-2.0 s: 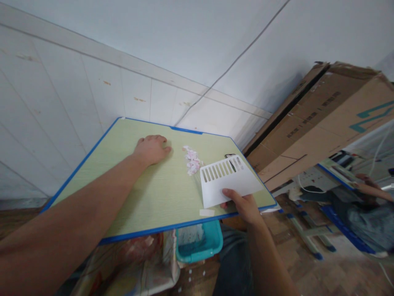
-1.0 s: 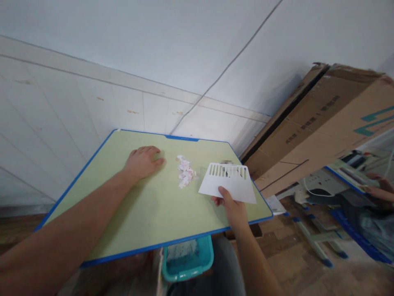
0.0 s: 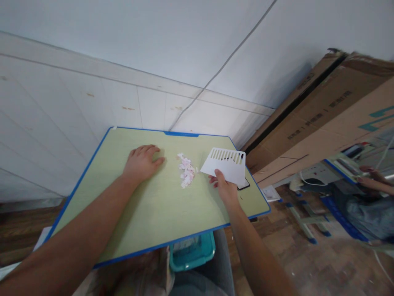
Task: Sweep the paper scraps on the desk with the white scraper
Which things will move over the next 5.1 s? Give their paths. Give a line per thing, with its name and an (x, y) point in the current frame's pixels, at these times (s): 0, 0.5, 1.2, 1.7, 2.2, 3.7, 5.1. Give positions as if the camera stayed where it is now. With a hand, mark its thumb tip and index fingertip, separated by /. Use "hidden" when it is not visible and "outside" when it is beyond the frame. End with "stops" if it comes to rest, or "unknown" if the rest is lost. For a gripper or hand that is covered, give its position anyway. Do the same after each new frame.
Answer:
white slotted plastic scraper: (225, 166) (223, 167) (214, 173) (215, 172) (215, 180) (218, 190) (220, 200)
left hand: (161, 158)/(160, 152) (161, 157)/(159, 151) (162, 157)/(159, 150) (162, 157)/(160, 151) (162, 156)/(159, 151) (161, 156)/(157, 149) (142, 161)/(134, 154)
right hand: (214, 169)/(214, 174) (213, 170)/(212, 178) (205, 178)/(205, 185) (205, 179)/(205, 185) (205, 189)/(205, 200) (210, 202)/(214, 214) (213, 212)/(215, 212)

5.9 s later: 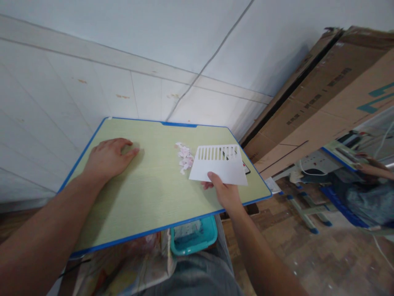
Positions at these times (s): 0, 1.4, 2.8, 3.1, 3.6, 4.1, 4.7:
white slotted plastic scraper: (219, 164) (211, 169) (215, 177) (215, 181) (216, 182) (218, 180) (217, 175)
right hand: (207, 173)/(207, 182) (202, 180)/(202, 189) (207, 190)/(210, 202) (209, 193)/(211, 197) (211, 193)/(213, 195) (211, 191)/(215, 199) (205, 183)/(206, 194)

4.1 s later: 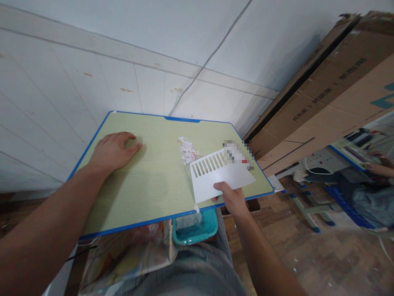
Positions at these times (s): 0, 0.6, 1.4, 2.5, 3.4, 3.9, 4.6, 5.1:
white slotted plastic scraper: (220, 174) (219, 169) (209, 162) (227, 141) (182, 138) (213, 154) (215, 168) (216, 172)
pile of paper scraps: (188, 150) (188, 150) (188, 150) (188, 150) (176, 160) (176, 153) stops
right hand: (212, 184)/(215, 192) (207, 177)/(207, 188) (198, 172)/(197, 182) (217, 148)/(218, 150) (180, 146)/(181, 147) (200, 160)/(201, 167) (205, 175)/(205, 190) (203, 179)/(204, 197)

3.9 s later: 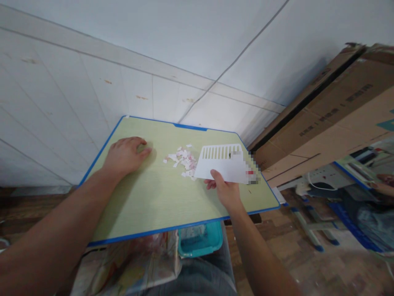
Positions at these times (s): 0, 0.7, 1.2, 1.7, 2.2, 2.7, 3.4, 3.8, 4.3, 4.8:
white slotted plastic scraper: (222, 164) (224, 178) (224, 182) (217, 189) (210, 194) (210, 193) (206, 198) (221, 179) (214, 156) (209, 155)
left hand: (148, 147)/(145, 144) (150, 147)/(144, 144) (148, 142)/(142, 136) (141, 140)/(136, 135) (144, 141)/(139, 137) (144, 141)/(139, 137) (149, 145)/(144, 138) stops
right hand: (209, 169)/(209, 176) (213, 184)/(213, 199) (212, 188)/(211, 207) (202, 195)/(202, 216) (197, 204)/(198, 224) (196, 205)/(195, 227) (193, 210)/(193, 230) (209, 186)/(208, 207) (201, 163)/(202, 174) (196, 164)/(198, 173)

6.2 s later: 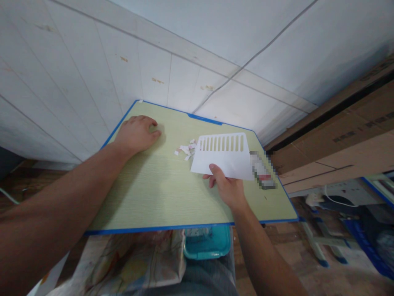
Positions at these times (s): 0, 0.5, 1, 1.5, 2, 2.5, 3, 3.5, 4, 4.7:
white slotted plastic scraper: (222, 155) (220, 154) (217, 159) (213, 165) (215, 166) (218, 176) (218, 182) (212, 184) (210, 188) (220, 182)
right hand: (209, 162)/(209, 175) (207, 163)/(208, 180) (202, 170)/(204, 186) (200, 174)/(203, 195) (200, 176)/(202, 189) (205, 186)/(204, 201) (202, 193)/(200, 212) (198, 194)/(197, 214) (195, 201)/(197, 216) (208, 192)/(210, 211)

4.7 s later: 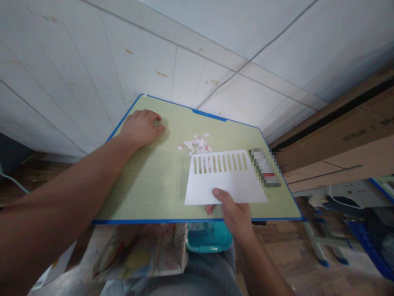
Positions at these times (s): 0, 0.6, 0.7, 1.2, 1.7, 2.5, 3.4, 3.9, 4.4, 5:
white slotted plastic scraper: (223, 178) (204, 131) (214, 133) (210, 124) (206, 126) (217, 136) (225, 135) (209, 131) (213, 143) (223, 157)
pile of paper scraps: (198, 146) (203, 159) (204, 159) (204, 156) (202, 159) (205, 163) (203, 158) (201, 161) (200, 152) (199, 141)
right hand: (212, 187)/(213, 206) (196, 138)/(197, 139) (205, 140)/(206, 141) (201, 132)/(199, 131) (199, 136)/(196, 138) (205, 146)/(205, 153) (214, 145)/(212, 148) (198, 141)/(198, 147) (200, 153)/(201, 163) (209, 165)/(202, 176)

